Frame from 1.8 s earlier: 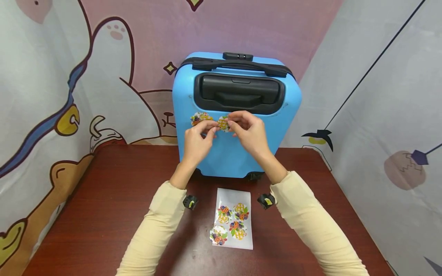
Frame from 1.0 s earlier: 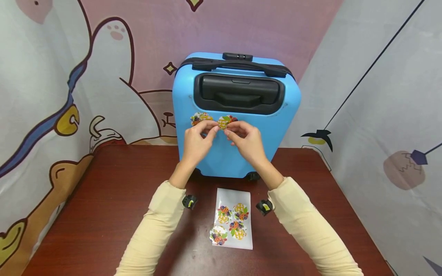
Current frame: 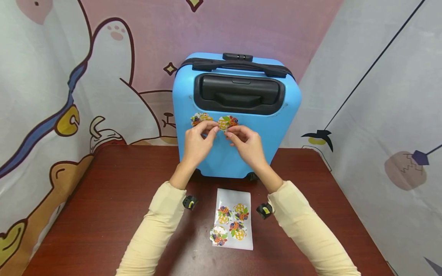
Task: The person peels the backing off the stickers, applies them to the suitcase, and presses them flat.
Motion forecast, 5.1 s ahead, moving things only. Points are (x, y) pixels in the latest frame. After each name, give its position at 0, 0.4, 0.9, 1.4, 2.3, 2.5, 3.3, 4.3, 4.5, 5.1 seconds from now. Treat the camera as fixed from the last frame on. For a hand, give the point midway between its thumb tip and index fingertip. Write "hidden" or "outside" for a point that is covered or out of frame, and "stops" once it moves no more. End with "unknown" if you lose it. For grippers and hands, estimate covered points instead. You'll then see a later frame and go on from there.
left hand: (223, 126) (222, 126) (222, 126) (223, 127) (221, 139) (220, 145) (219, 177) (220, 205) stops
right hand: (232, 132) (231, 126) (233, 121) (233, 131) (238, 143) (240, 150) (249, 182) (256, 205) stops

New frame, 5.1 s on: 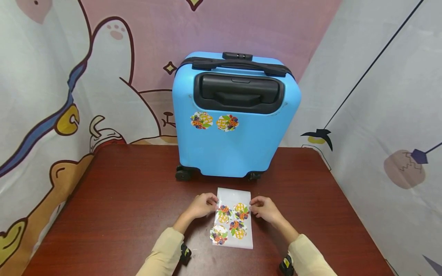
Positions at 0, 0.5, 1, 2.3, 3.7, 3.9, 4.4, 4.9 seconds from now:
round fruit sticker: (241, 211) (242, 211) (242, 207) (244, 205) (242, 196) (237, 195) (233, 188) (232, 167)
round fruit sticker: (224, 214) (226, 212) (224, 209) (227, 207) (225, 204) stops
left hand: (222, 206) (224, 203) (224, 200) (226, 198) (229, 194) (233, 194) (229, 187) (229, 167)
right hand: (255, 207) (255, 207) (254, 202) (253, 204) (253, 196) (248, 194) (243, 186) (243, 165)

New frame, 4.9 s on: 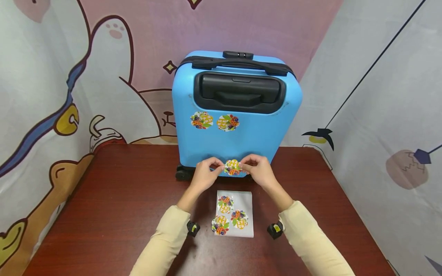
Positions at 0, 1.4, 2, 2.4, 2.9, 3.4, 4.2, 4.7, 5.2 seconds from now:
round fruit sticker: (233, 167) (246, 138) (251, 132) (253, 129) (254, 127) stops
left hand: (229, 167) (242, 139) (246, 132) (249, 128) stops
right hand: (244, 165) (258, 134) (265, 128) (267, 126) (267, 125) (268, 123) (268, 124) (272, 127) (262, 131)

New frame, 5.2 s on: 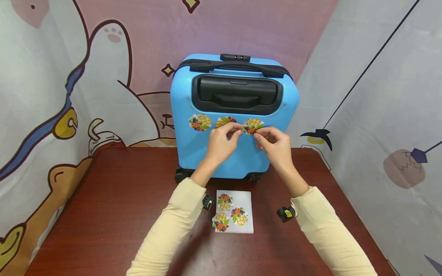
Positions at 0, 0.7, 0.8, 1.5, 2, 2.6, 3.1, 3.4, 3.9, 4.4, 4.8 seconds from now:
right hand: (260, 133) (257, 127) (257, 130) (258, 134) (257, 123) (256, 131) (257, 140) (257, 138) (255, 122) (255, 129) (256, 137)

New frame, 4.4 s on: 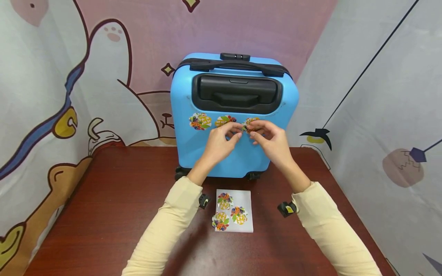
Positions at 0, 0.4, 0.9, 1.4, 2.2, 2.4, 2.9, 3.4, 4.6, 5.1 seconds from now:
left hand: (247, 130) (247, 130) (245, 135) (240, 144) (228, 175) (225, 184) (220, 196) stops
right hand: (255, 128) (256, 137) (257, 139) (257, 144) (257, 169) (258, 178) (258, 194) (254, 201) (256, 202) (252, 194)

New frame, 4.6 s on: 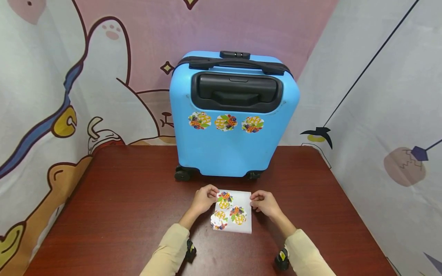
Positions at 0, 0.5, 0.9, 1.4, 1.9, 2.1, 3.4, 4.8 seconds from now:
right hand: (256, 201) (252, 193) (240, 191) (234, 193) (235, 196) (235, 196) (236, 198) (240, 196)

